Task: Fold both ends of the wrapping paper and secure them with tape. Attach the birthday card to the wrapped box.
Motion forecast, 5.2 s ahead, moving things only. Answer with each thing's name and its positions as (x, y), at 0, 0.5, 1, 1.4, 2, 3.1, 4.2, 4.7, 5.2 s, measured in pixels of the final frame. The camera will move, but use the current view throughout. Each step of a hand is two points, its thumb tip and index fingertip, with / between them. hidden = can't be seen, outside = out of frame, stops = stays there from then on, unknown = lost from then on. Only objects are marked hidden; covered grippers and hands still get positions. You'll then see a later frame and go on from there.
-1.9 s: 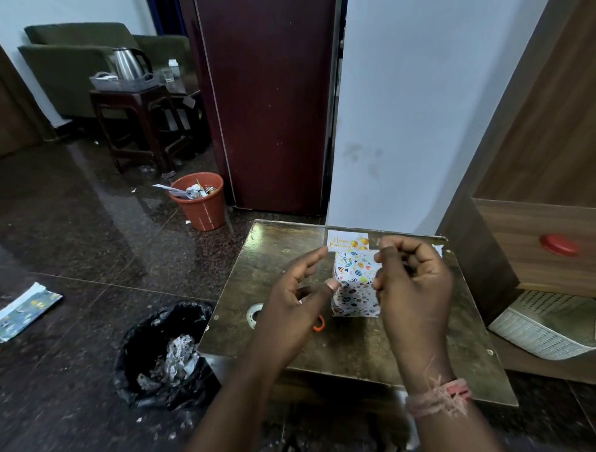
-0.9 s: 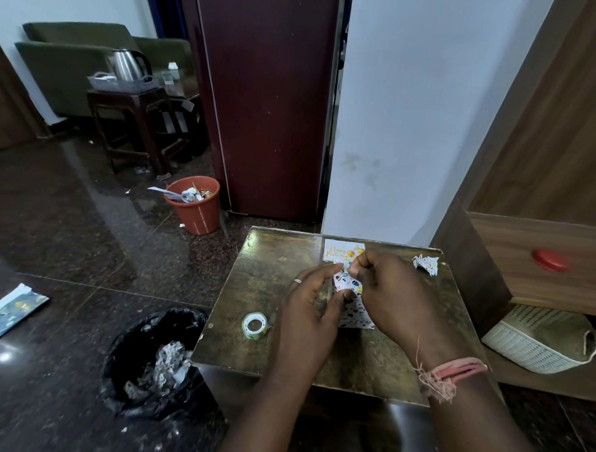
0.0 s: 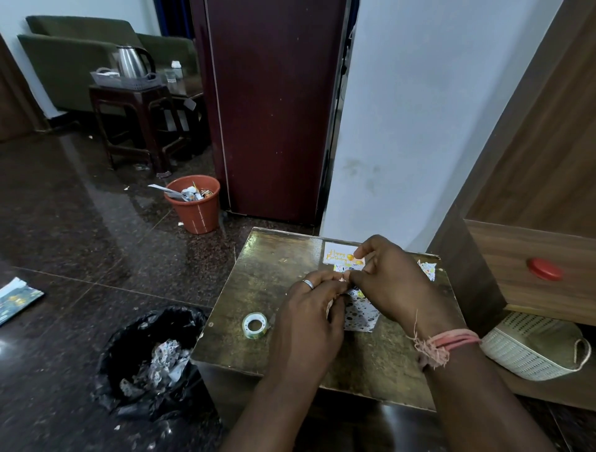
box wrapped in patterned paper: (359, 303) (360, 297) (366, 293) (364, 285) (341, 279) (376, 311) (360, 306) (365, 314) (365, 314)
left hand: (339, 296)/(349, 282) (340, 287)/(346, 274) (348, 285)/(347, 259) (346, 282)/(339, 252) (339, 284)/(332, 266) (346, 321)/(350, 290) (331, 312)/(330, 283) (314, 301)/(316, 279) (321, 306)/(328, 289)
right hand: (347, 270)/(355, 261) (377, 256)/(375, 261) (387, 293)/(388, 281) (373, 300)/(384, 281) (357, 314)/(360, 286) (369, 288)/(390, 295) (380, 297)/(397, 292) (343, 271)/(339, 250) (347, 276)/(350, 265)

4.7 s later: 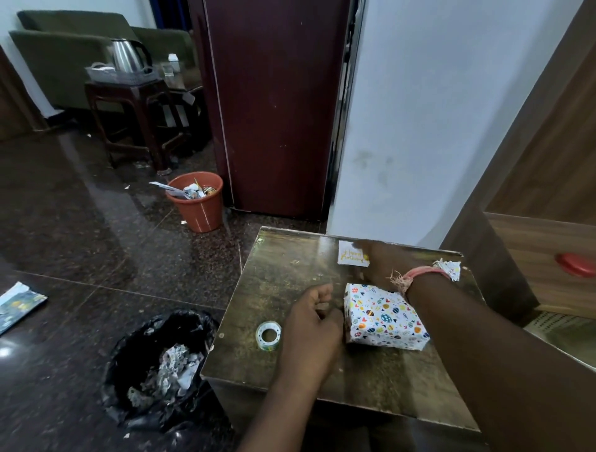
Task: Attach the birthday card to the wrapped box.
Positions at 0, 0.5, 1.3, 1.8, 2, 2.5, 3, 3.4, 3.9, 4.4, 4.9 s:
Happy Birthday card: (352, 253) (351, 264) (356, 266) (364, 240) (381, 255) (385, 310) (380, 308) (383, 301) (387, 307) (389, 306) (392, 304)
left hand: (333, 309)/(334, 284) (341, 314)/(349, 296) (347, 310)/(352, 294) (343, 307)/(351, 294) (341, 284)/(341, 274) (369, 312)/(372, 290) (369, 308)/(363, 282) (374, 316)/(361, 275) (379, 318)/(366, 279) (373, 316)/(367, 280) (375, 315)/(368, 284)
right hand: (360, 272)/(354, 250) (364, 278)/(366, 265) (365, 279)/(377, 256) (375, 242)/(379, 225) (400, 251)/(406, 241) (404, 305)/(410, 294) (408, 300)/(411, 304) (414, 303)/(413, 309) (420, 301)/(425, 312) (418, 303)/(420, 296) (413, 307)/(419, 299)

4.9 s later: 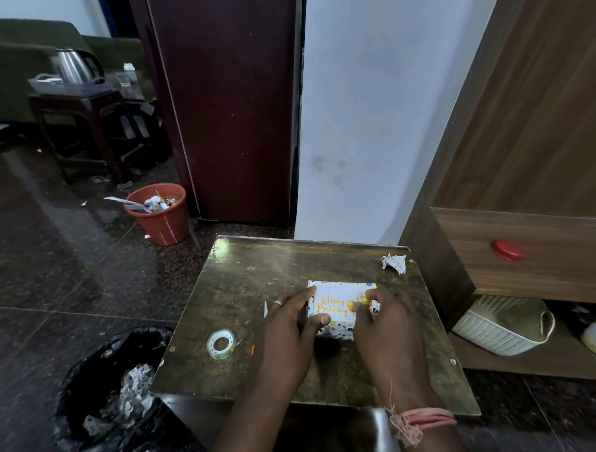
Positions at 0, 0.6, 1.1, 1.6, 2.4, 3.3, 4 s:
Happy Birthday card: (341, 302) (342, 304) (338, 305) (337, 305) (328, 306) hidden (324, 306)
small roll of clear tape: (222, 344) (222, 344) (222, 344) (222, 344) (222, 344) (222, 339) (249, 309)
left hand: (323, 314)/(316, 284) (324, 313)/(316, 285) (319, 316)/(309, 288) (324, 313)/(310, 286) (321, 312)/(309, 286) (223, 357)/(235, 315) (250, 327)/(254, 288)
right hand: (358, 303)/(364, 294) (359, 306)/(369, 296) (359, 305)/(366, 292) (363, 302)/(363, 289) (362, 309)/(352, 293) (298, 301)/(286, 293) (267, 316)/(260, 289)

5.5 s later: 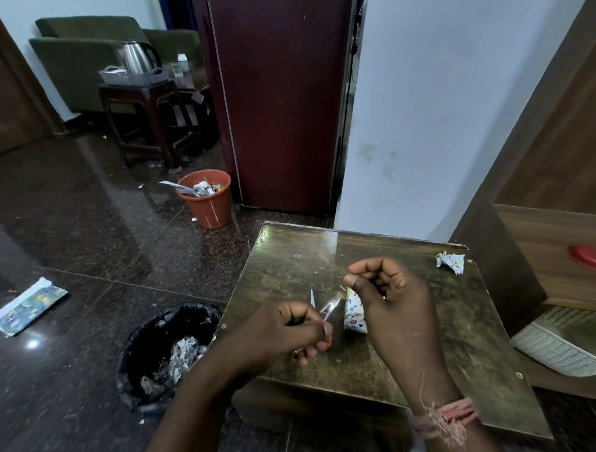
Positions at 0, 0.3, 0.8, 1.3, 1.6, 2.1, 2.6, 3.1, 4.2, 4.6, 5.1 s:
small roll of clear tape: hidden (293, 331) (280, 323) (272, 316) (275, 320) (273, 317) (261, 304) (258, 302) (260, 307) (261, 306) (259, 301)
orange-handled scissors: (314, 303) (314, 303) (314, 303) (310, 316) (311, 322) (304, 316) (291, 307) (293, 301) (288, 309) (291, 308) (305, 301)
piece of clear tape: (332, 304) (326, 293) (316, 281) (300, 276) (307, 279) (303, 277) (291, 258) (287, 253) (297, 270) (299, 271) (292, 263)
left hand: (328, 331)/(328, 338) (322, 315)/(339, 294) (308, 306)/(325, 287) (293, 297)/(312, 280) (298, 301)/(316, 286) (295, 296)/(313, 282) (283, 280)/(298, 262) (278, 278)/(295, 260) (283, 284)/(303, 280) (284, 285)/(305, 282) (278, 279)/(296, 273)
right hand: (348, 276)/(350, 274) (344, 275)/(346, 272) (331, 280)/(329, 269) (311, 338)/(304, 332) (319, 342)/(311, 338) (301, 323)/(311, 335) (286, 321)/(285, 338) (280, 310)/(280, 328) (275, 320)/(282, 342) (278, 322)/(288, 339) (296, 313)/(307, 337)

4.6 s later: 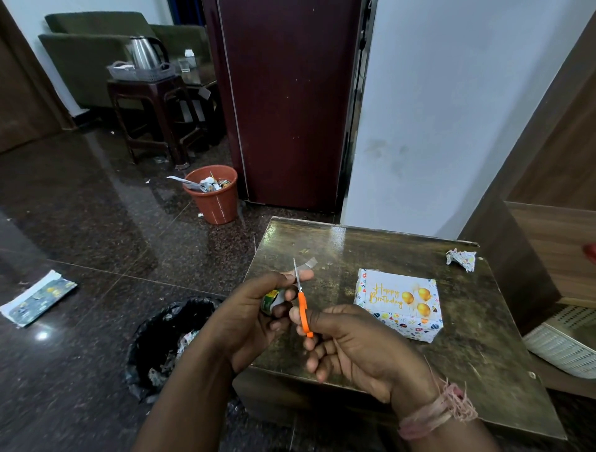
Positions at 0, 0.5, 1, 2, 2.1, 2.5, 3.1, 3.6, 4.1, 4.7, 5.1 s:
small roll of clear tape: (271, 300) (269, 295) (283, 296) (303, 316) (305, 318) (305, 305) (309, 308) (309, 315) (307, 319) (307, 315) (302, 312)
orange-handled scissors: (302, 302) (314, 296) (321, 313) (325, 330) stops
piece of clear tape: (308, 266) (302, 258) (302, 251) (317, 258) (320, 261) (323, 261) (323, 249) (329, 256) (330, 261) (324, 260) (311, 254)
left hand: (293, 280)/(314, 277) (287, 274)/(305, 267) (292, 270)/(308, 261) (316, 300)/(322, 268) (319, 304)/(325, 270) (323, 315)/(329, 268) (320, 331)/(334, 259) (318, 338)/(337, 266) (319, 342)/(339, 269) (315, 343)/(332, 269) (312, 337)/(319, 261)
right hand: (288, 315)/(298, 333) (306, 308)/(316, 332) (318, 322)/(330, 342) (320, 288)/(309, 295) (319, 295)/(310, 300) (315, 300)/(306, 297) (316, 306)/(310, 297) (321, 300)/(317, 310) (319, 305)/(313, 315) (319, 304)/(315, 309) (313, 307)/(305, 304)

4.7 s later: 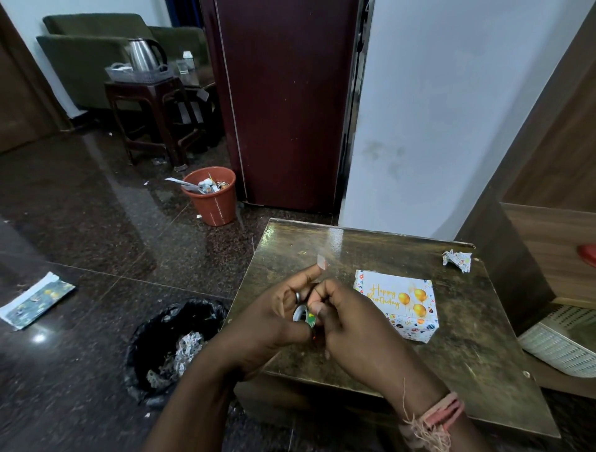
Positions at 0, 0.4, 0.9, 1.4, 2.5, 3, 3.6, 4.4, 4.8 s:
small roll of clear tape: (304, 316) (300, 313) (303, 326) (303, 302) (287, 325) stops
piece of clear tape: (321, 262) (309, 255) (324, 266) (312, 263) (316, 270) (330, 281) (407, 278) (407, 300) (398, 308)
left hand: (313, 344)/(329, 270) (309, 338)/(317, 262) (306, 350)/(331, 276) (304, 319)/(313, 276) (296, 306)/(311, 279) (312, 310)/(328, 293) (372, 311)/(370, 277) (368, 308)/(370, 282) (368, 309)/(370, 285)
right hand: (316, 305)/(313, 310) (310, 308)/(303, 305) (316, 308)/(312, 314) (326, 290)/(323, 304) (322, 279)/(323, 273) (341, 274)/(337, 279) (415, 278)/(412, 276) (411, 301)/(408, 299) (402, 308)/(399, 309)

